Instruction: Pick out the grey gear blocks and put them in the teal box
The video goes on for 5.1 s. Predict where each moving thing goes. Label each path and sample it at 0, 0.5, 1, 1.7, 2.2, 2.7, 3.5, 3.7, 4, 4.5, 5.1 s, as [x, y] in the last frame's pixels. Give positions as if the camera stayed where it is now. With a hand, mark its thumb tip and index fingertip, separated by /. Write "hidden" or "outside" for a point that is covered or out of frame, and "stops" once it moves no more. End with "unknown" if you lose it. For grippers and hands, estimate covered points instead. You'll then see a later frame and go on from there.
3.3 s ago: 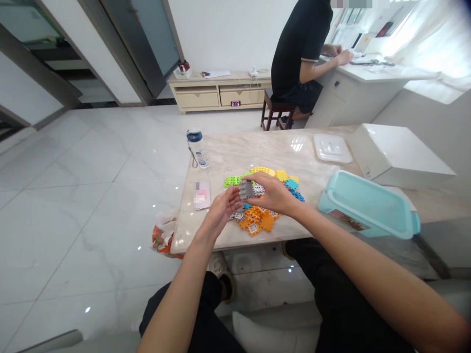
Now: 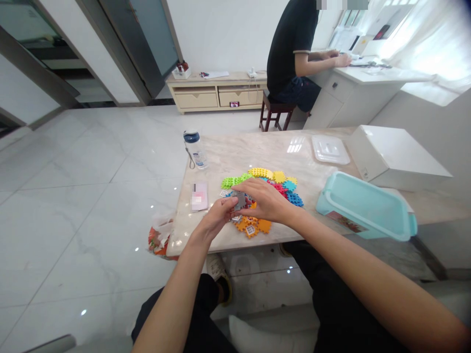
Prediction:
stack of grey gear blocks: [240, 200] [240, 202] [241, 202] [240, 203] [243, 203] [239, 200] [234, 191] [234, 190] [234, 191] [237, 199] [238, 200]
left hand: [239, 199]/[240, 204] [238, 201]/[241, 203] [238, 201]/[243, 204] [238, 203]/[243, 204] [240, 202]/[248, 205] [239, 201]/[247, 205] [242, 194]/[242, 191] [241, 193]/[241, 191] [241, 193]/[242, 192] [240, 197]/[246, 199] [239, 201]/[244, 204]
right hand: [235, 214]/[229, 192] [236, 213]/[231, 195] [238, 214]/[232, 195] [239, 214]/[229, 195] [241, 213]/[232, 195] [241, 217]/[233, 186] [251, 201]/[243, 186] [251, 201]/[242, 187] [249, 199]/[240, 184] [239, 206]/[230, 190] [238, 208]/[229, 193]

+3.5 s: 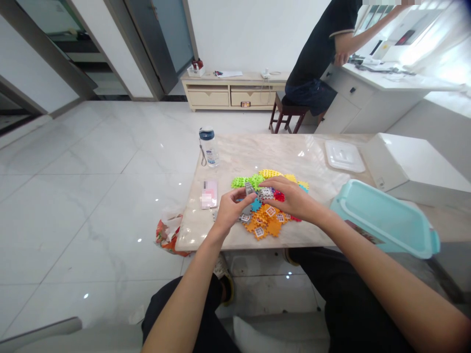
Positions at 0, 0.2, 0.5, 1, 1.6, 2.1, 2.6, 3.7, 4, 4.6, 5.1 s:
stack of grey gear blocks: [249, 190] [248, 189] [249, 191] [252, 198] [253, 200] [255, 189] [245, 188] [280, 186] [348, 189] [344, 196] [339, 197]
left hand: [257, 194]/[256, 191] [256, 193]/[254, 191] [257, 193]/[256, 192] [257, 197]/[261, 199] [255, 201]/[258, 204] [258, 193]/[250, 186] [246, 191]/[241, 189] [284, 188]/[276, 186] [310, 182]/[308, 192] [298, 184]/[296, 191] [289, 179]/[292, 186]
right hand: [265, 202]/[258, 186] [265, 202]/[257, 187] [264, 200]/[256, 184] [254, 206]/[246, 189] [253, 208]/[245, 193] [256, 196]/[249, 183] [244, 200]/[244, 180] [283, 190]/[282, 190] [353, 190]/[349, 190] [345, 194]/[351, 195] [342, 197]/[347, 197]

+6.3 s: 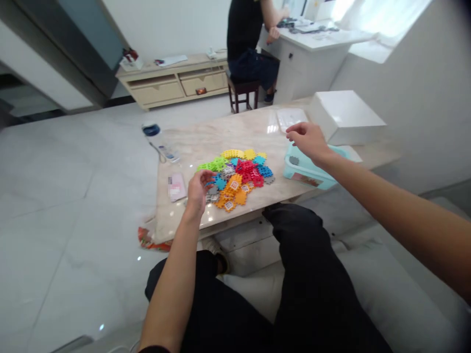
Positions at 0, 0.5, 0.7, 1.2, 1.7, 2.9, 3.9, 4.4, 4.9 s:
grey gear block with white lattice: [203, 200] [203, 200] [203, 200] [200, 197] [218, 177] [214, 178] [201, 178] [188, 175] [199, 178]
left hand: [205, 171]/[210, 175] [201, 209]/[199, 198] [207, 205]/[205, 197] [206, 200]/[202, 194] [218, 174]/[221, 177] [207, 174]/[213, 179] [200, 175]/[207, 177] [183, 170]/[191, 173] [195, 175]/[202, 178]
right hand: [287, 139]/[284, 136] [218, 184]/[220, 183] [213, 182]/[214, 182] [220, 185]/[223, 187] [213, 188]/[206, 174] [212, 187]/[205, 176] [213, 182]/[208, 171] [228, 179]/[227, 169] [229, 174]/[230, 175]

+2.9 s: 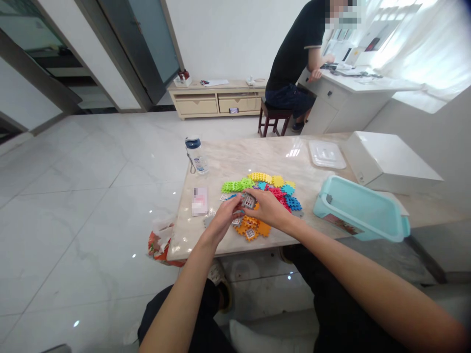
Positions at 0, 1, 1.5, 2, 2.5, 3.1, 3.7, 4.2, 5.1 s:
grey gear block with white lattice: [248, 201] [237, 200] [223, 193] [233, 199] [233, 197] [240, 199] [240, 203] stops
grey gear block with white lattice: hidden [255, 195] [255, 195] [258, 190] [255, 192] [246, 197] [243, 200] hidden hidden
left hand: [243, 196]/[246, 201] [238, 197]/[240, 198] [222, 187]/[225, 190] [232, 195]/[234, 197] [239, 196]/[234, 192] [249, 204]/[240, 196] [248, 209]/[243, 196] [236, 196]/[238, 199] [241, 199]/[242, 202]
right hand: [244, 209]/[238, 196] [247, 206]/[243, 192] [255, 201]/[255, 190] [257, 196]/[258, 197] [256, 194]/[258, 198] [247, 196]/[250, 206] [243, 194]/[250, 209] [238, 211]/[234, 191] [243, 213]/[240, 198]

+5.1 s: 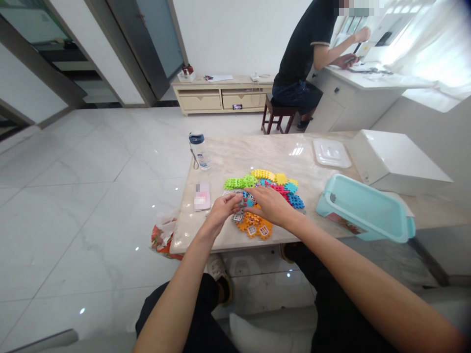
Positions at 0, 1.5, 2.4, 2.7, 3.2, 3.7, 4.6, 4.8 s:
grey gear block with white lattice: [240, 198] [216, 187] [208, 194] [214, 196] [207, 188] [230, 192] [241, 201] hidden
flat grey gear block: [238, 208] [238, 208] [227, 213] [228, 214] [234, 203] [246, 184] [245, 201] [240, 198]
left hand: [244, 195]/[245, 197] [219, 179]/[220, 185] [205, 182]/[209, 187] [210, 184]/[213, 189] [204, 182]/[209, 185] [226, 191]/[233, 188] [244, 200]/[248, 196] [239, 196]/[241, 195]
right hand: [245, 209]/[243, 193] [260, 211]/[256, 204] [232, 217]/[232, 210] [227, 220]/[230, 215] [231, 210]/[229, 213] [252, 187]/[254, 187] [249, 199]/[252, 198] [244, 204]/[244, 189]

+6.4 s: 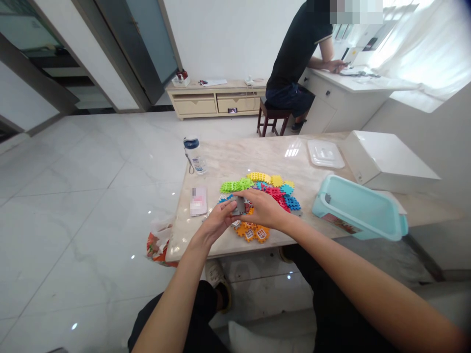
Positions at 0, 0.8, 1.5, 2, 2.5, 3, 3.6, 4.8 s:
flat grey gear block: [238, 206] [241, 207] [239, 207] [240, 210] [238, 209] [239, 207] [240, 210] [198, 188]
left hand: [238, 203]/[242, 204] [240, 206]/[245, 207] [240, 206]/[244, 210] [239, 206]/[245, 209] [237, 205]/[240, 212] [237, 204]/[242, 206] [237, 205]/[243, 208] [190, 184]/[201, 183]
right hand: [237, 218]/[232, 198] [240, 217]/[233, 200] [236, 220]/[230, 201] [234, 223]/[229, 203] [233, 222]/[227, 200] [234, 221]/[227, 200] [235, 222]/[228, 201] [255, 189]/[253, 173]

